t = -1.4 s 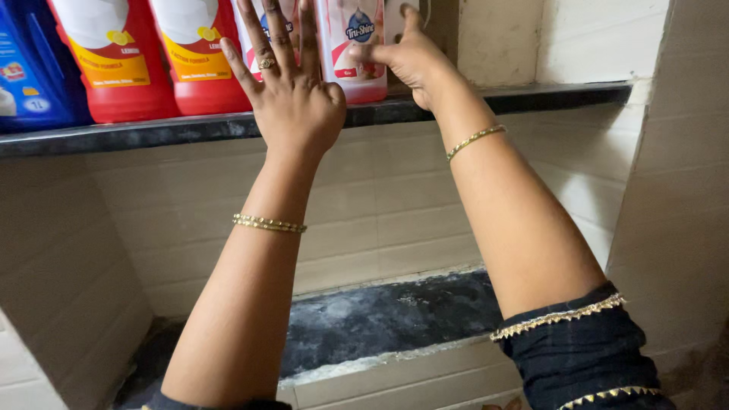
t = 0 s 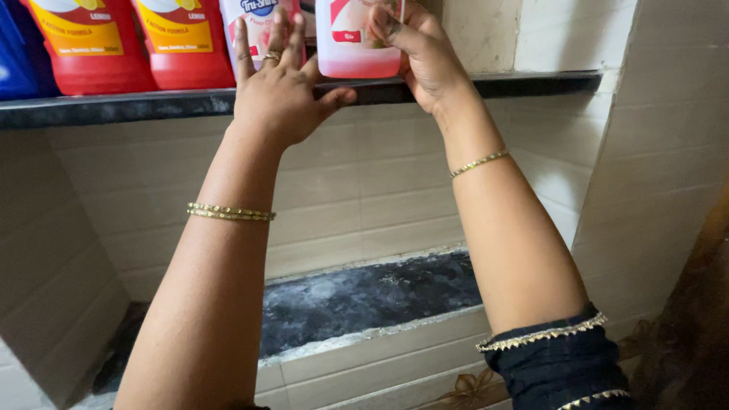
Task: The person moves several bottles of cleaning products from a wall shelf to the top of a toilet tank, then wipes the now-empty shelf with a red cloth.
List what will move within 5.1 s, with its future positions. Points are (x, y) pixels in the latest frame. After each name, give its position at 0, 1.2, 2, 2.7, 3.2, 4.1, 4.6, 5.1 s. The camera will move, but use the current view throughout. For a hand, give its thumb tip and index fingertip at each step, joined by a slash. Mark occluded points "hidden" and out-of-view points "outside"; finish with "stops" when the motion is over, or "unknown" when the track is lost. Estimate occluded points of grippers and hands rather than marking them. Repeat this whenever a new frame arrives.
nearly empty Tru-Shine bottle with red cap: (358, 23) (307, 75) (194, 214) outside hidden hidden hidden hidden
left hand: (356, 97)/(318, 43) (305, 156)/(299, 128) (191, 291)/(190, 269) outside unknown
right hand: (379, 14)/(381, 19) (327, 139)/(333, 144) (220, 283)/(217, 267) outside unknown

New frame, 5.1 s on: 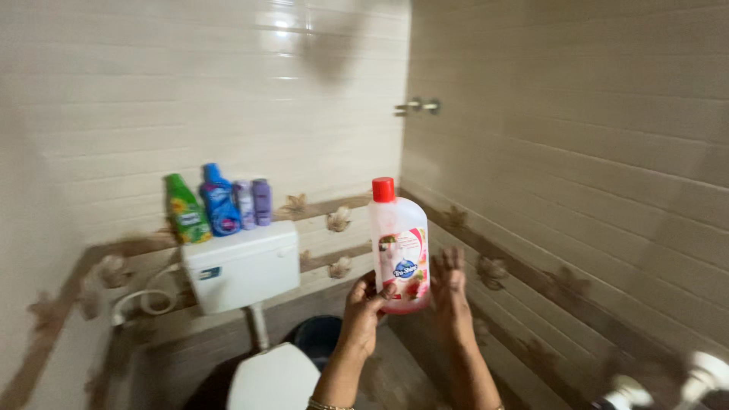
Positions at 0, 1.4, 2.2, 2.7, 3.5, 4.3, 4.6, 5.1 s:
nearly empty Tru-Shine bottle with red cap: (400, 249) (241, 223) (292, 187) (287, 197) stops
left hand: (391, 287)/(386, 272) (246, 254)/(245, 246) (271, 233)/(265, 218) (268, 233)/(264, 219) (265, 236)/(261, 222) (285, 237)/(272, 224) (319, 254)/(309, 226) (378, 283)/(385, 280)
right hand: (458, 274)/(457, 248) (267, 253)/(268, 243) (303, 207)/(304, 201) (297, 217)/(296, 207) (294, 217)/(297, 206) (355, 256)/(360, 266) (343, 253)/(353, 235) (415, 319)/(418, 301)

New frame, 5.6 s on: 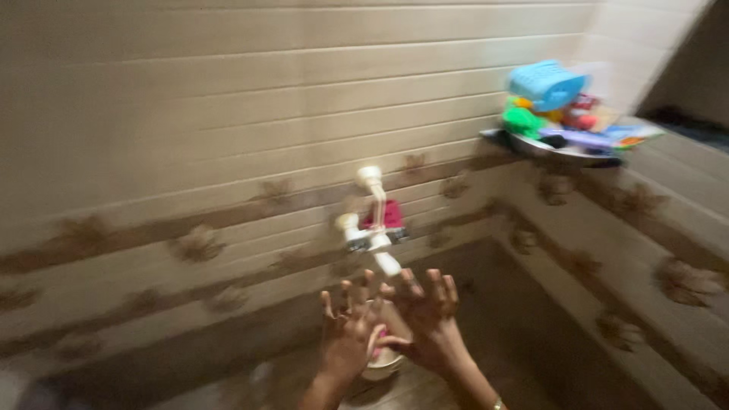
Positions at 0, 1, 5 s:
left hand: (388, 332)/(384, 291) (648, 287)/(661, 278) outside
right hand: (375, 338)/(391, 285) (631, 254)/(639, 252) unknown

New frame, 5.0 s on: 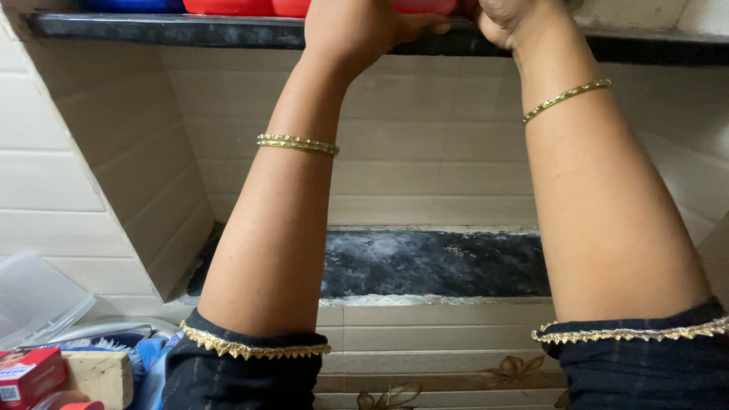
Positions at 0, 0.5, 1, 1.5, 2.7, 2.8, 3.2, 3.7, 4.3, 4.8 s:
full pink Tru-Shine bottle with red cap: (424, 6) (416, 35) (409, 63) (382, 221) (437, 270) (443, 275) (513, 278) (609, 310) (693, 407) outside

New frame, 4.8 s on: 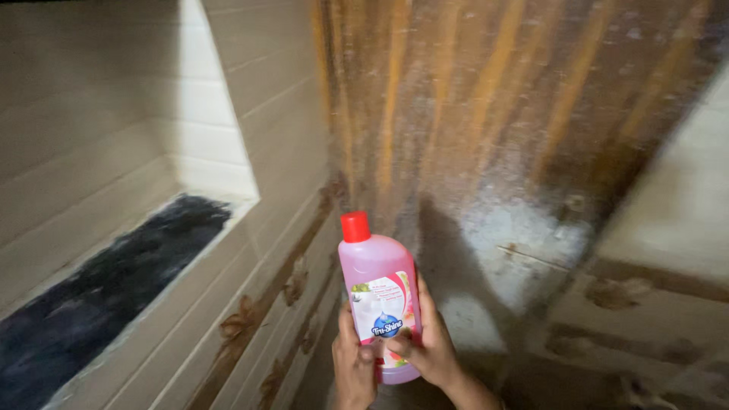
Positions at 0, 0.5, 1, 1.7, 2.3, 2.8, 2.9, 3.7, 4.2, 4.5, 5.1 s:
full pink Tru-Shine bottle with red cap: (382, 300) (556, 332) outside outside outside outside outside hidden hidden hidden hidden
left hand: (361, 347)/(359, 298) (572, 368)/(529, 319) outside outside outside outside outside unknown
right hand: (393, 338)/(409, 270) (592, 361)/(584, 320) outside outside unknown

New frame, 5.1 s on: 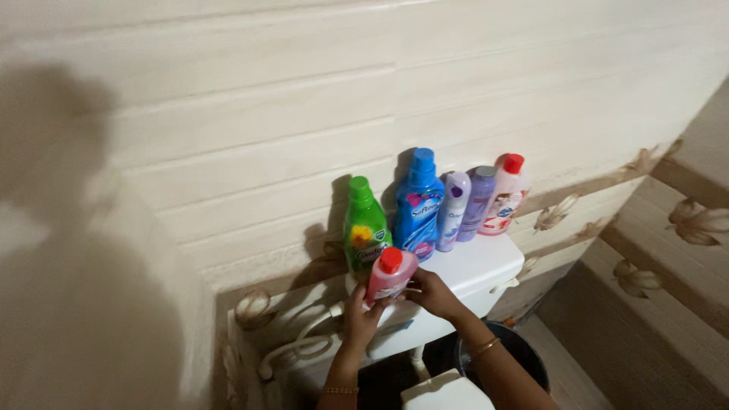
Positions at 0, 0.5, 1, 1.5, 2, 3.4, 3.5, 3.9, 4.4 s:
full pink Tru-Shine bottle with red cap: (390, 279) (381, 268) (382, 265) (380, 262) (381, 263) outside outside hidden hidden
left hand: (392, 297)/(378, 277) (387, 293)/(373, 274) (379, 303)/(362, 287) (376, 303)/(365, 289) (376, 301)/(366, 290) outside outside unknown
right hand: (404, 296)/(398, 273) (400, 293)/(396, 270) (400, 292)/(399, 274) (405, 289)/(402, 273) (404, 287)/(402, 274) outside outside unknown

